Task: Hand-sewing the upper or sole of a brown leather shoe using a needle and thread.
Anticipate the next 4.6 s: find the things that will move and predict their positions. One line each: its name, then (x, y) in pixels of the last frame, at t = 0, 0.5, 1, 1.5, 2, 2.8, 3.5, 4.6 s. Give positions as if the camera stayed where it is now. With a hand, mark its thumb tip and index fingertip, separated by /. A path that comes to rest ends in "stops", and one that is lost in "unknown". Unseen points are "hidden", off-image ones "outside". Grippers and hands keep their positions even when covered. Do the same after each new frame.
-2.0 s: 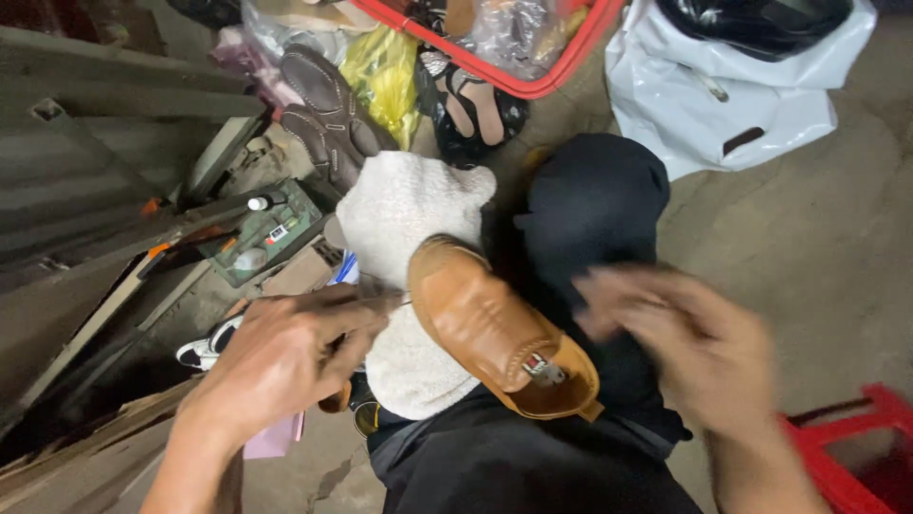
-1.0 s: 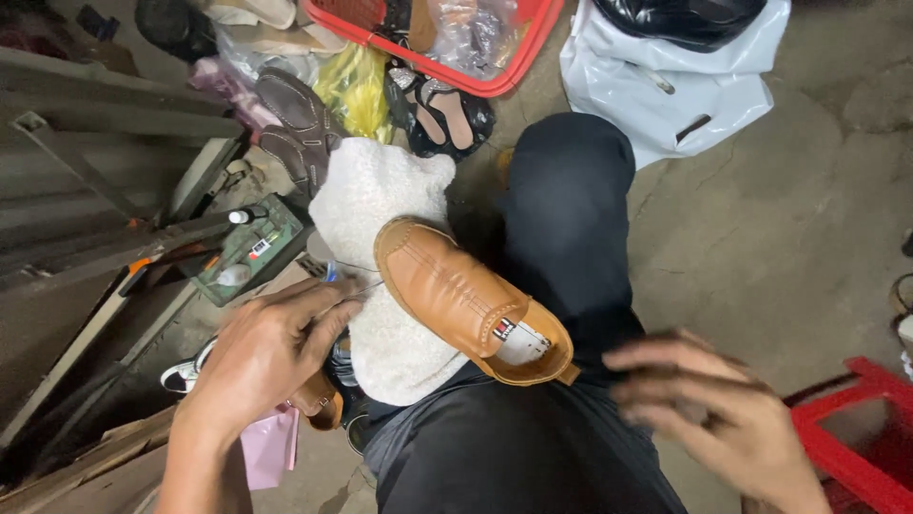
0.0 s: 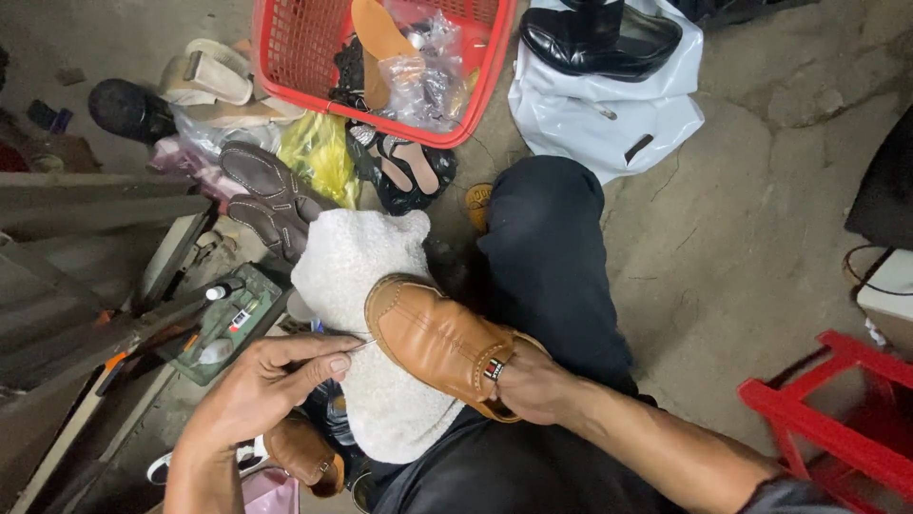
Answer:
tan leather slip-on shoe: (445, 344) (436, 346) (453, 342) (463, 333) (457, 340) (446, 351) (452, 345) (468, 349)
wooden-handled sewing awl: (314, 360) (302, 345) (320, 358) (325, 352) (333, 347) (323, 379) outside (321, 374)
dark sewing thread: (349, 334) (356, 329) (362, 324) (368, 318) (391, 302) (364, 343) (331, 381) (364, 331)
left hand: (345, 366)/(359, 346) (335, 353)/(354, 345) (354, 363)/(369, 340) (392, 345)/(344, 361) (413, 345)/(358, 260) (362, 358)/(350, 324) outside (366, 349)/(374, 370)
right hand: (462, 356)/(443, 335) (466, 336)/(458, 327) (482, 358)/(489, 363) (494, 364)/(531, 376) (504, 376)/(516, 395) (401, 382)/(369, 292) (412, 368)/(373, 295) (703, 304)/(714, 317)

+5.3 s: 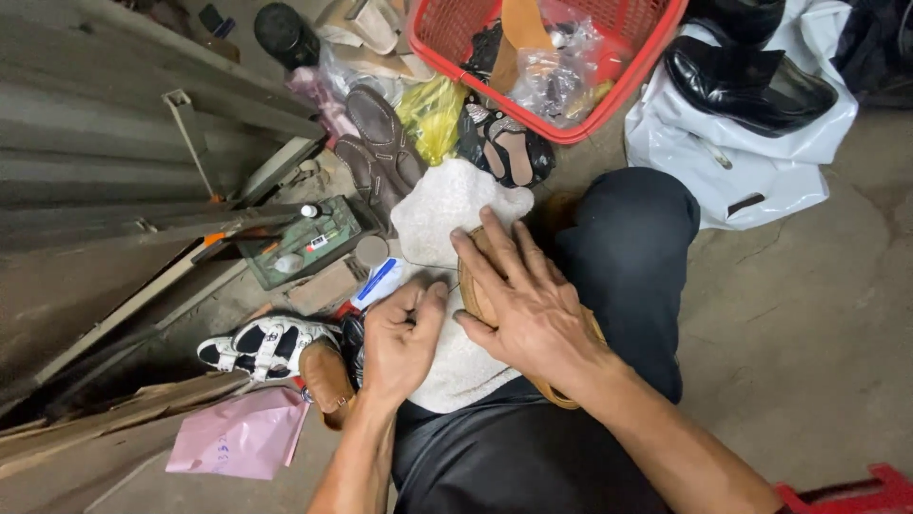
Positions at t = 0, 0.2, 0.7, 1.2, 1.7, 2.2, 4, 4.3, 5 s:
tan leather slip-on shoe: (525, 320) (530, 317) (549, 334) (560, 331) (561, 322) (556, 325) (563, 306) (563, 306) (555, 308)
wooden-handled sewing awl: (407, 311) (394, 306) (419, 317) (442, 312) (146, 389) (399, 306) (406, 278) (445, 289) (456, 299)
dark sewing thread: (439, 271) (454, 279) (478, 287) (485, 285) (425, 295) (469, 280) (474, 270) (484, 269) (435, 261)
left hand: (440, 287)/(414, 326) (439, 287)/(433, 316) (452, 308)/(455, 316) (471, 296)/(472, 306) (122, 353)/(143, 381) (451, 301)/(444, 266) (448, 284)/(434, 296) (490, 274)/(485, 261) (490, 280)/(493, 277)
right hand: (460, 317)/(455, 235) (470, 318)/(468, 227) (491, 326)/(491, 233) (503, 328)/(500, 231) (623, 381)/(622, 313) (598, 381)/(592, 377) (721, 389)/(755, 433) (657, 372)/(635, 354) (621, 384)/(598, 354)

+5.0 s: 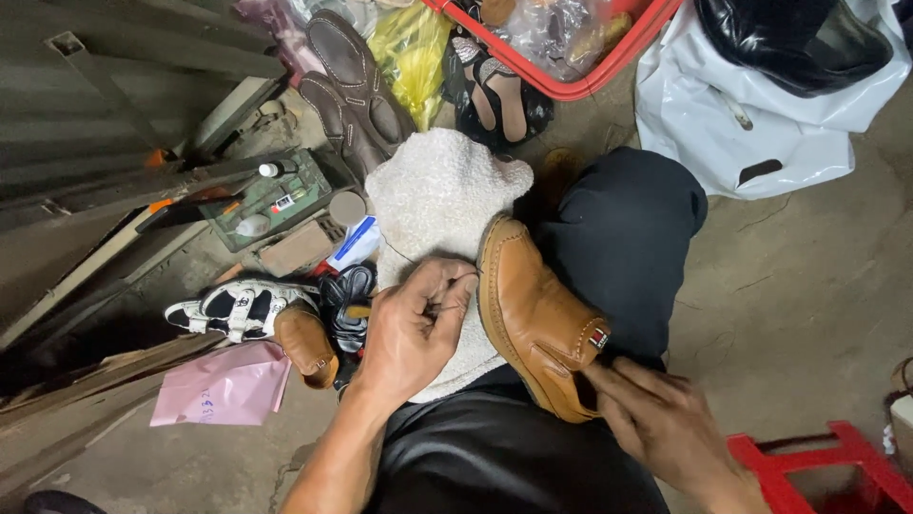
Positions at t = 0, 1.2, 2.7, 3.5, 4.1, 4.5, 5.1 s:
tan leather slip-on shoe: (539, 317) (525, 338) (542, 314) (536, 348) stops
wooden-handled sewing awl: (428, 308) (403, 332) (422, 296) (394, 298) (382, 266) (385, 273) (392, 289)
dark sewing thread: (407, 257) (431, 271) stops
left hand: (467, 288)/(471, 282) (414, 347)/(427, 312) (386, 342)/(423, 353) (426, 311)/(442, 296) (387, 291)/(409, 275) unknown
right hand: (604, 390)/(583, 360) (558, 334)/(515, 310) (535, 352)/(520, 345) (640, 374)/(615, 369) (607, 397)/(598, 375) (714, 469)/(689, 450) (628, 379)/(625, 353)

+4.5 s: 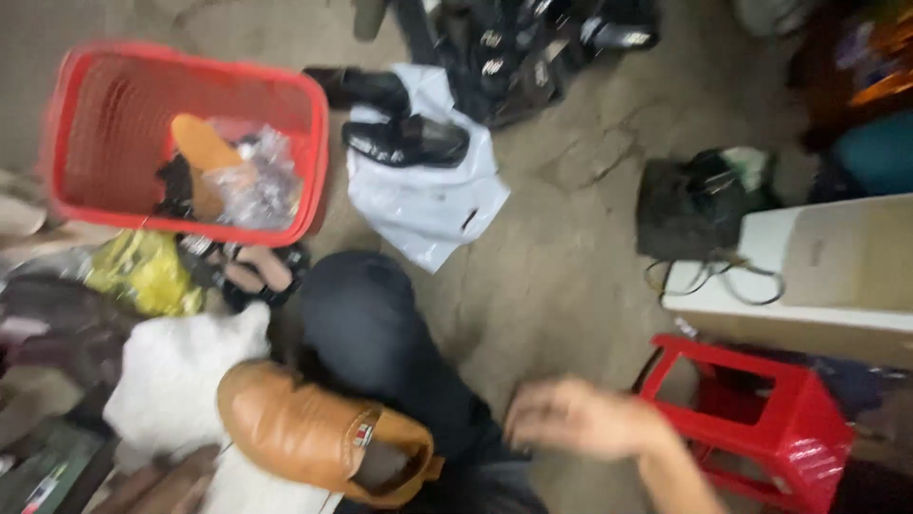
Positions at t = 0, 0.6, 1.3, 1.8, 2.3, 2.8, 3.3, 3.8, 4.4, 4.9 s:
tan leather slip-on shoe: (322, 434) (322, 434) (326, 424) (328, 428) (331, 433) (350, 401) (352, 402) (355, 407) (352, 416) (351, 414)
wooden-handled sewing awl: (190, 469) (180, 475) (174, 481) (175, 463) (175, 451) (210, 443) (72, 477) (172, 471) (167, 428) (155, 451)
dark sewing thread: (205, 429) (205, 429) (205, 429) hidden hidden hidden (234, 391) (217, 396) (249, 384) (232, 384)
right hand: (521, 424)/(508, 425) (429, 403)/(413, 386) (395, 451)/(386, 470) (317, 427)/(322, 423) (199, 384)/(193, 396) (358, 423)/(360, 434) (369, 413)/(347, 404) (492, 401)/(470, 413) (274, 439)/(265, 341) (271, 429)/(254, 324)

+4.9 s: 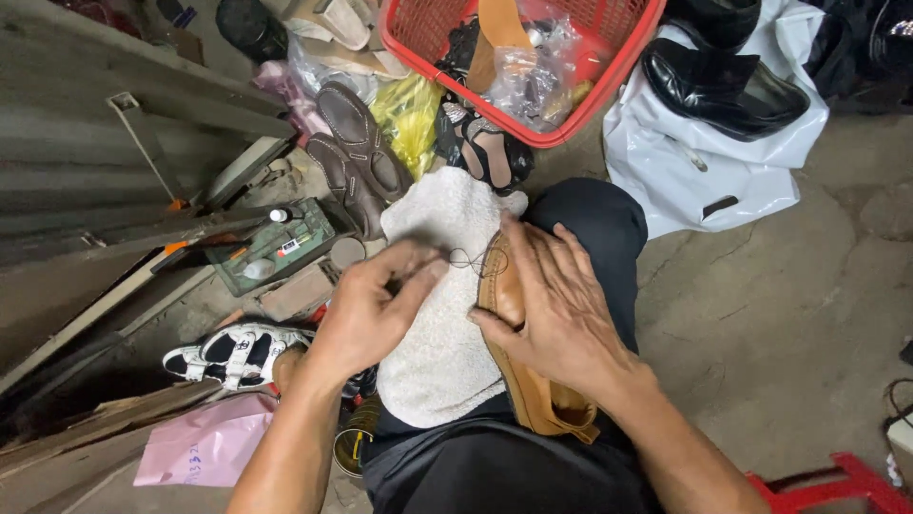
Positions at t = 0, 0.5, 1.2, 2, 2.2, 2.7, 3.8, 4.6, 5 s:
wooden-handled sewing awl: (399, 281) (415, 296) (332, 398) (407, 345) (409, 330) (402, 336) (359, 334) (438, 310) (441, 314)
dark sewing thread: (474, 261) (478, 268) (437, 313) (447, 269) (449, 264) (470, 293) (446, 285) (461, 265) (455, 265)
left hand: (446, 277)/(448, 276) (457, 307)/(465, 313) (349, 385)/(345, 404) (456, 320)/(442, 321) (456, 301)/(443, 279) (440, 328)/(442, 325) (386, 310)/(392, 298) (464, 296)/(482, 277) (467, 298)/(483, 277)
right hand: (472, 314)/(505, 218) (474, 313)/(498, 222) (580, 362)/(574, 299) (701, 429)/(682, 435) (676, 420)/(671, 390) (527, 408)/(545, 369) (617, 411)/(645, 438) (602, 385)/(594, 380) (575, 387)/(546, 354)

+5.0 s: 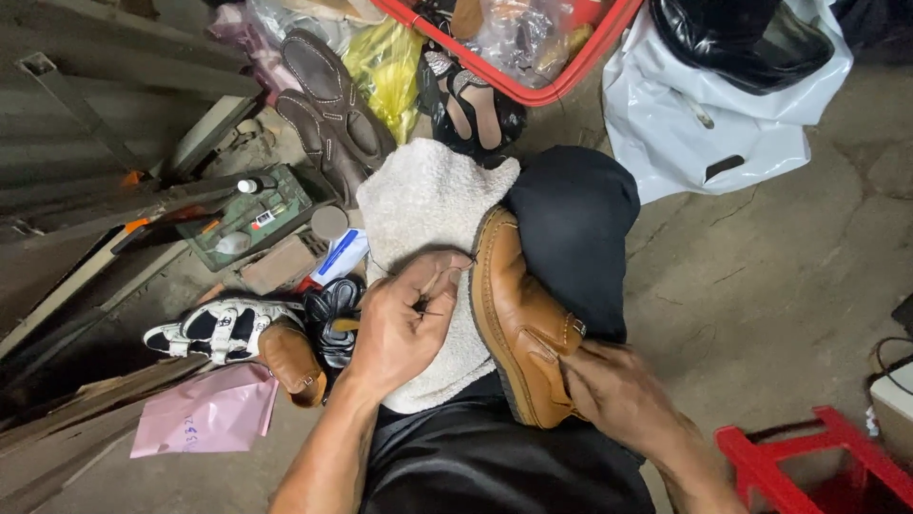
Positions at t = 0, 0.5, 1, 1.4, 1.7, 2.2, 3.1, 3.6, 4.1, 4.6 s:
wooden-handled sewing awl: (419, 304) (391, 316) (402, 310) (386, 269) (346, 341) (397, 308) (413, 284) (407, 267) (401, 285) (401, 285)
dark sewing thread: (435, 248) (392, 265) (458, 267) (433, 250) (428, 261) (428, 261) (428, 261) (670, 371) (692, 347) (602, 361)
left hand: (447, 286)/(465, 262) (459, 278)/(468, 268) (445, 288)/(456, 273) (403, 285)/(394, 255) (392, 339)/(396, 298) (391, 326)/(430, 289) (389, 304)/(466, 281) (499, 331)/(520, 279) (533, 384)/(556, 373) (549, 374)/(568, 352)
right hand: (565, 370)/(535, 336) (571, 391)/(590, 404) (653, 377)/(627, 367) (539, 348)/(543, 373) (536, 352)/(528, 345) (531, 342)/(539, 345) (519, 337)/(513, 327) (687, 384)/(614, 336) (874, 361)/(668, 295) (708, 380)/(555, 288)

